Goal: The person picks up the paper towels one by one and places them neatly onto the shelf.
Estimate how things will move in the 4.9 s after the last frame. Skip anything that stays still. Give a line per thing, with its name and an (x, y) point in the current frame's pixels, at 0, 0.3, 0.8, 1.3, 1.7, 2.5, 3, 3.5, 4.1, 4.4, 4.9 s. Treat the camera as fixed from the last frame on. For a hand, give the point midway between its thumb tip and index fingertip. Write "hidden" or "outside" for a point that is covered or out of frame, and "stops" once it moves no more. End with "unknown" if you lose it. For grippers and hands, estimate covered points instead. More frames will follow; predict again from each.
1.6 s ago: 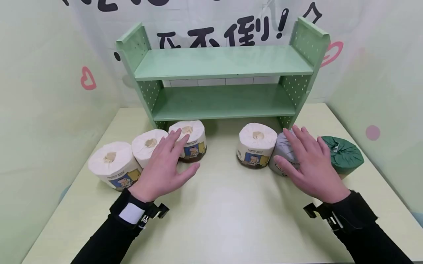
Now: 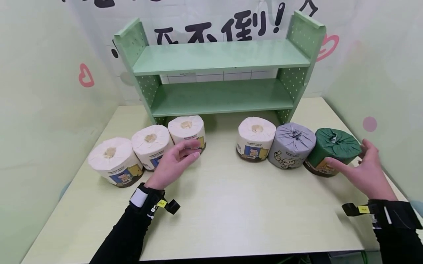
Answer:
green wrapped paper roll: (332, 152) (332, 152) (333, 152) (344, 145) (352, 133) (350, 107) (338, 70) (312, 43) (286, 31) (279, 32) (273, 34)
right hand: (343, 148) (333, 153) (330, 154) (343, 145) (350, 132) (348, 104) (335, 71) (310, 43) (286, 28) (281, 26) (276, 29)

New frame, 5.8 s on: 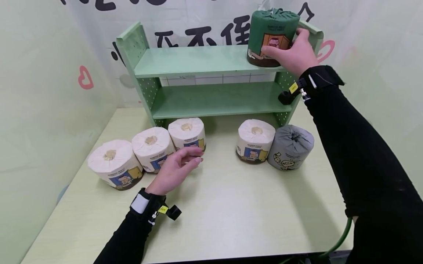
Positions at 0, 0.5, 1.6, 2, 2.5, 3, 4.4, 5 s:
lavender-gray wrapped paper roll: (291, 147) (291, 147) (291, 147) (291, 147) (291, 147) (291, 147) (297, 144) (306, 133)
right hand: (276, 36) (288, 43) (310, 112) (305, 132) (299, 144) (292, 149) (295, 146) (300, 134)

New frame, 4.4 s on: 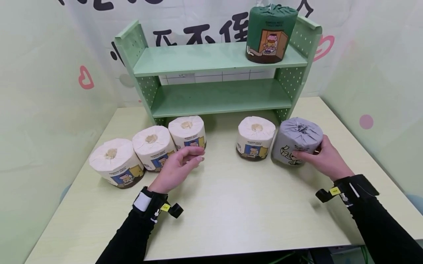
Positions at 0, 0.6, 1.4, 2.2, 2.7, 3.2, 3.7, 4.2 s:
lavender-gray wrapped paper roll: (297, 142) (305, 130) (302, 105) (276, 74) (254, 59) (239, 47) (226, 39) (222, 38)
right hand: (296, 143) (300, 131) (299, 105) (274, 74) (253, 60) (239, 49) (228, 39) (225, 34)

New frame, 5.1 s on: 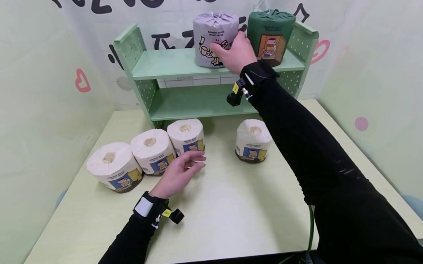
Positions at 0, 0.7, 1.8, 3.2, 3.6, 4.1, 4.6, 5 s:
white wrapped paper roll: (253, 141) (253, 141) (253, 141) (256, 138) (255, 131) (248, 123) (235, 107) (222, 92)
right hand: (219, 38) (247, 57) (258, 136) (254, 140) (253, 134) (246, 126) (236, 110) (224, 95)

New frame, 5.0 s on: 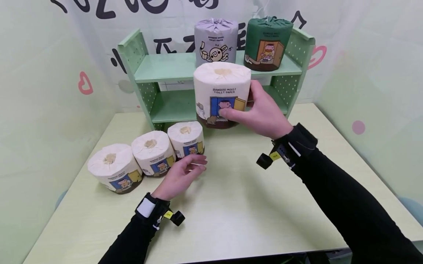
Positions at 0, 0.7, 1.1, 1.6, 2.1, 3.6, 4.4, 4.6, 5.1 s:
white wrapped paper roll: (222, 95) (199, 65) (184, 51) (165, 46) stops
left hand: (199, 163) (199, 163) (199, 163) (200, 163) (198, 163) (198, 164) (174, 151) (149, 145) (95, 147)
right hand: (223, 98) (202, 71) (187, 57) (166, 51) (167, 52) (163, 65) (240, 112) (254, 120) (263, 123)

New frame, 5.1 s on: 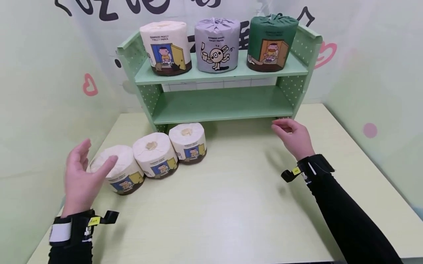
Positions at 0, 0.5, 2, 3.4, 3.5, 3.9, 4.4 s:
white wrapped paper roll: (119, 169) (118, 169) (115, 140) (213, 116) (219, 114) (232, 109) (240, 103)
left hand: (97, 149) (100, 165) (105, 138) (200, 112) (206, 110) (219, 104) (229, 98)
right hand: (266, 125) (266, 129) (266, 135) (265, 137) stops

